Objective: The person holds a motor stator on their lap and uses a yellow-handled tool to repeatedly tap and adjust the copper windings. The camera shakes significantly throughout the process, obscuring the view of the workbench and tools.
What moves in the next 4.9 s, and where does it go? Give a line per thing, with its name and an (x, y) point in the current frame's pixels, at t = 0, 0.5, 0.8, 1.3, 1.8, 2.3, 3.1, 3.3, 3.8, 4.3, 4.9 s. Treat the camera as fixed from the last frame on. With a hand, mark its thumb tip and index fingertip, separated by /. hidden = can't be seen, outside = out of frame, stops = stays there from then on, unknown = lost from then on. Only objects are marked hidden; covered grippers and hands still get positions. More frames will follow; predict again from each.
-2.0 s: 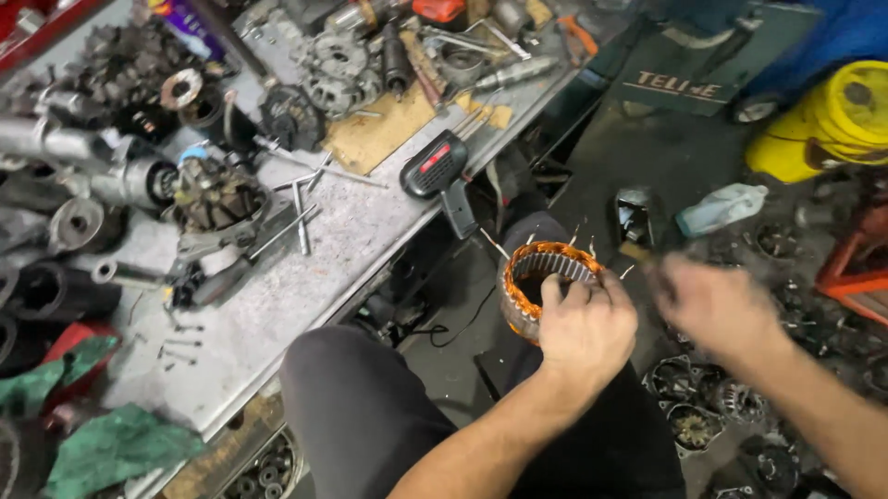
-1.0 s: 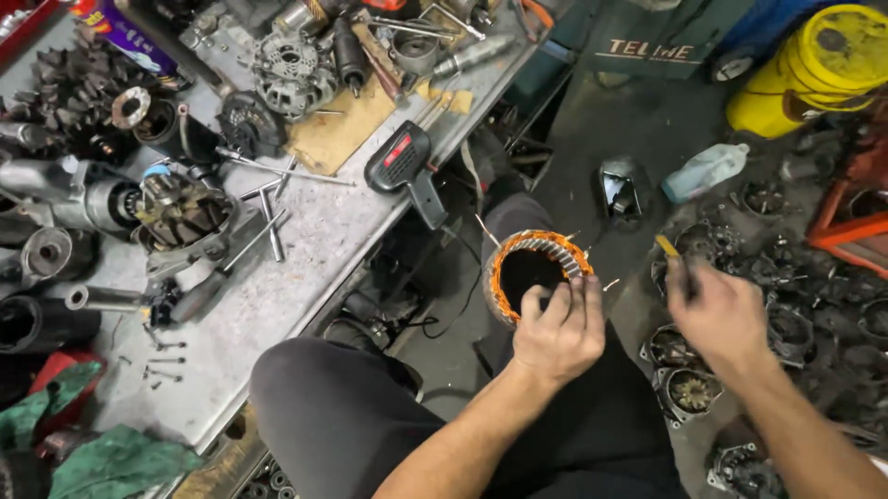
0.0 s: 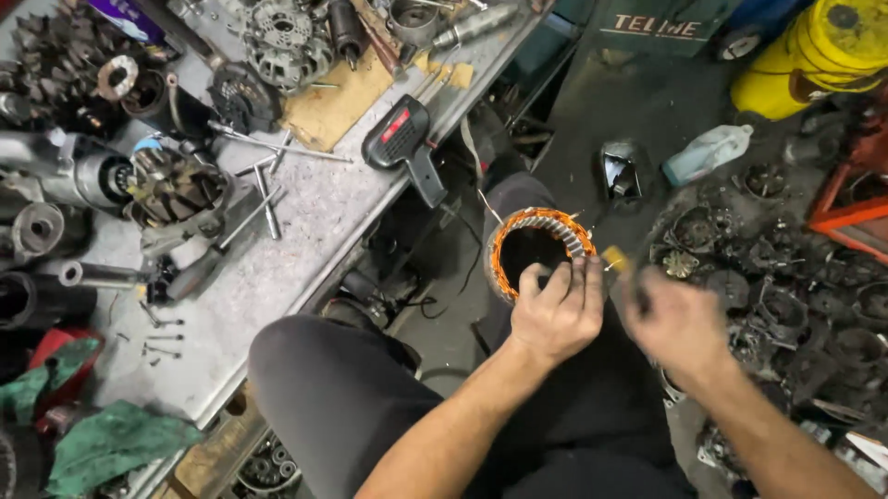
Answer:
copper-wound motor stator: (541, 258) (525, 264) (508, 289) (506, 299) (508, 296) (535, 281) (551, 282) (553, 276) (555, 284) (566, 282) (540, 288)
flat yellow blade tool: (622, 265) (646, 246) (595, 285) (567, 284) (571, 283) (603, 268) (612, 294) (599, 297) (580, 243) (581, 233) (711, 204)
left hand: (592, 275)/(592, 255) (569, 285)/(575, 268) (563, 303)/(560, 280) (564, 319)/(573, 300) (562, 312)/(570, 302) (586, 306)/(565, 307) (569, 265)/(547, 262) (543, 244)/(537, 261) (547, 264)/(544, 251) (562, 263)/(557, 249) (623, 283)/(611, 265)
right hand: (642, 280)/(655, 285) (652, 276)/(651, 261) (593, 299)/(594, 309) (568, 305)/(561, 291) (567, 302)/(562, 299) (590, 292)/(586, 296) (560, 322)/(593, 257) (549, 319)/(581, 261) (608, 247)/(600, 229) (639, 245)/(622, 216) (720, 277)/(729, 251)

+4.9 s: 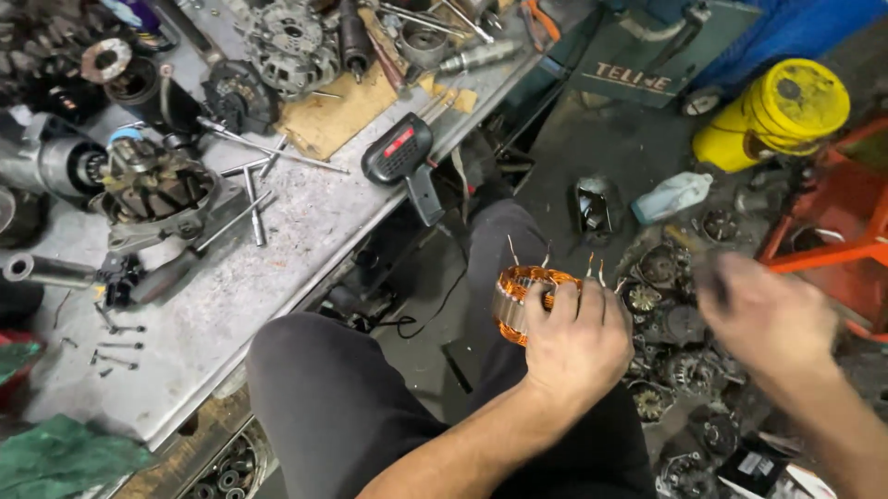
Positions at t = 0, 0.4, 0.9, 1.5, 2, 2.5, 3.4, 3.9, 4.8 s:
copper-wound motor stator: (534, 305) (544, 312) (541, 311) (548, 313) (551, 295) (548, 301) (557, 302) (544, 304) (561, 309)
flat yellow blade tool: (690, 247) (655, 306) (665, 270) (613, 277) (624, 282) (639, 275) (563, 217) (591, 224) (595, 252)
left hand: (613, 308)/(604, 289) (623, 317)/(613, 289) (622, 316)/(609, 292) (549, 277)/(535, 278) (538, 244)/(542, 238) (528, 243)/(533, 251) (536, 261)/(534, 248) (543, 279)/(529, 242) (558, 270)/(564, 253)
right hand: (693, 314)/(702, 291) (679, 317)/(680, 303) (687, 311)/(695, 297) (640, 267)/(600, 285) (601, 299)/(590, 299) (611, 286)/(632, 311) (585, 230)/(612, 227) (603, 241)/(614, 221) (623, 257)/(638, 252)

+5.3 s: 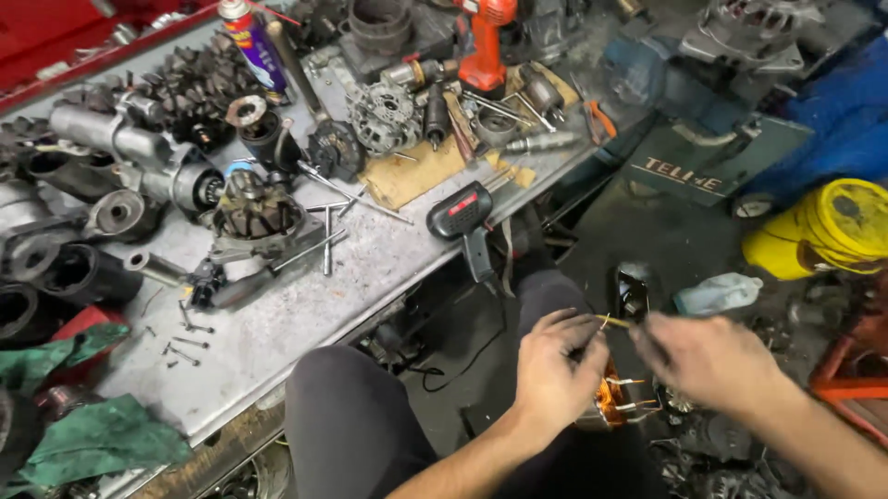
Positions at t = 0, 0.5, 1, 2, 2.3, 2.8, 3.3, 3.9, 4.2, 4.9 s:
copper-wound motor stator: (605, 390) (604, 381) (603, 364) (602, 366) (611, 378) (620, 388) (604, 400) (606, 383) (591, 375) (565, 388)
flat yellow blade tool: (622, 323) (608, 311) (617, 326) (639, 360) (655, 336) (678, 302) (695, 317) (657, 355) (652, 365) (592, 339)
left hand: (596, 336)/(602, 324) (592, 337)/(597, 321) (582, 328)/(585, 319) (610, 333)/(594, 330) (623, 334)/(612, 336) (631, 348)/(614, 348) (611, 373)/(605, 361) (602, 331)/(608, 323) (584, 322)/(591, 317) (571, 346)/(573, 337)
right hand: (651, 334)/(671, 332) (630, 319)/(640, 313) (578, 420)/(644, 340) (613, 411)/(628, 336) (680, 362)/(677, 335) (698, 338)/(710, 332) (705, 338)/(705, 340) (641, 382)/(631, 377) (635, 381)/(628, 389) (600, 346)/(617, 334)

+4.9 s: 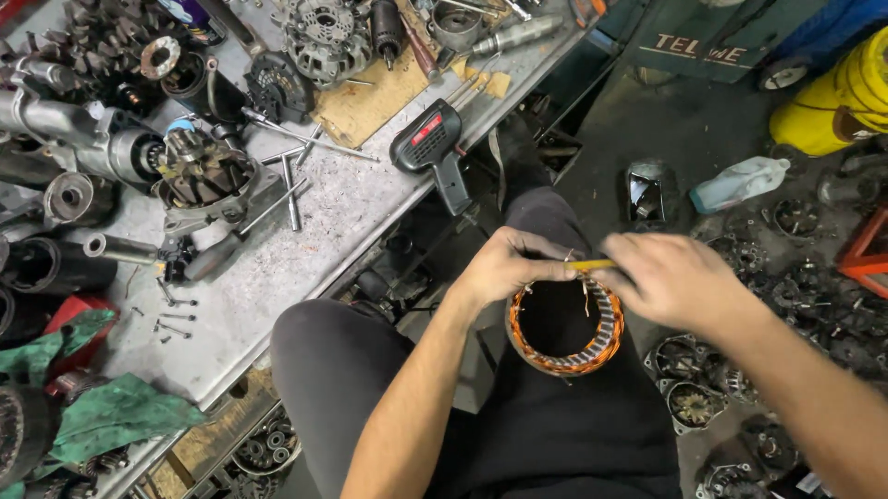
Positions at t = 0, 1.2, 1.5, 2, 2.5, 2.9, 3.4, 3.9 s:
copper-wound motor stator: (565, 319) (555, 342) (553, 342) (554, 353) (539, 353) (532, 342) (537, 334) (529, 341)
flat yellow blade tool: (594, 265) (550, 254) (560, 257) (559, 245) (601, 330) (576, 403) (562, 387) (548, 349)
left hand: (568, 275)/(572, 264) (555, 309)/(559, 293) (553, 309)/(556, 294) (551, 313)/(555, 300) (524, 304)/(539, 288) (455, 223)/(508, 257) (537, 292)/(526, 272) (544, 282)/(547, 269)
right hand: (603, 271)/(621, 257) (573, 253)/(583, 238) (578, 264)/(595, 246) (573, 254)/(594, 241) (599, 331)/(600, 293) (577, 355)/(568, 348) (575, 376)/(554, 329) (524, 376)/(537, 309)

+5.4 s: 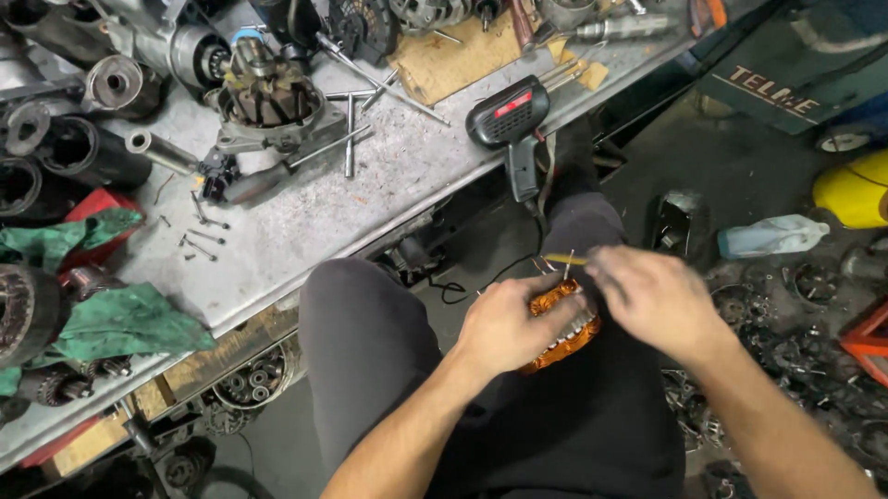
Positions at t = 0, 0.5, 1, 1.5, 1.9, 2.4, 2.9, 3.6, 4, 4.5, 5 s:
copper-wound motor stator: (558, 327) (573, 311) (591, 322) (609, 347) (588, 330) (579, 328) (595, 322) (614, 315) (627, 274) (618, 279) (632, 275)
flat yellow blade tool: (569, 259) (680, 231) (672, 300) (644, 335) (621, 364) (599, 375) (612, 366) (639, 351) (672, 320) (655, 309) (669, 322)
left hand: (574, 305)/(562, 285) (606, 357)/(596, 280) (631, 392)/(631, 362) (636, 373)/(600, 289) (602, 327)/(576, 293) (596, 301)/(568, 268) (554, 271)/(575, 278) (607, 292)/(589, 297) (625, 245)/(583, 270) (596, 225)/(583, 252) (667, 298)/(646, 257)
right hand: (606, 263)/(602, 257) (682, 256)/(686, 273) (650, 319)/(655, 348) (605, 386)/(640, 332) (618, 367)/(626, 307) (595, 340)/(611, 306) (585, 359)/(632, 315) (606, 343)/(647, 290) (627, 308)/(700, 268) (637, 310)/(679, 270) (652, 304)/(680, 284)

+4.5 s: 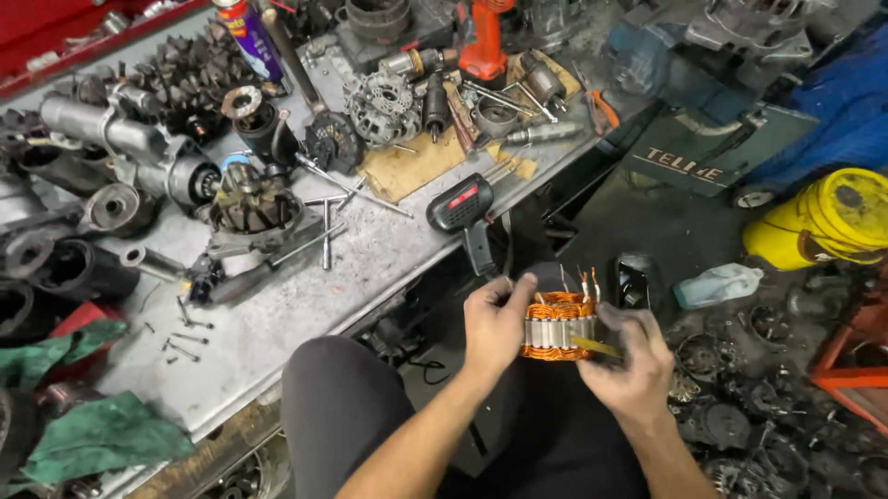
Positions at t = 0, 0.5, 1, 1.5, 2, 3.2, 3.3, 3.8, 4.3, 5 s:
copper-wound motor stator: (559, 326) (569, 320) (569, 336) (605, 322) (614, 309) (612, 309) (611, 312) (577, 308) (571, 302) (580, 294)
flat yellow blade tool: (597, 347) (610, 356) (598, 369) (643, 330) (670, 307) (658, 290) (670, 249) (652, 282) (662, 252) hidden
left hand: (530, 283)/(525, 307) (598, 336)/(575, 303) (571, 317)/(565, 305) (615, 291)/(602, 280) (634, 306)/(616, 296) (629, 302)/(616, 297) (628, 305)/(616, 297) (633, 308)/(622, 301) (634, 301)/(614, 311) (597, 332)/(597, 294)
right hand: (583, 350)/(606, 308) (594, 343)/(611, 321) (568, 366)/(598, 324) (594, 349)/(629, 310) (673, 345)/(671, 309) (671, 276)/(710, 292) (683, 265)/(725, 288) (696, 291)/(715, 291) (689, 284)/(717, 298) (618, 343)/(610, 320)

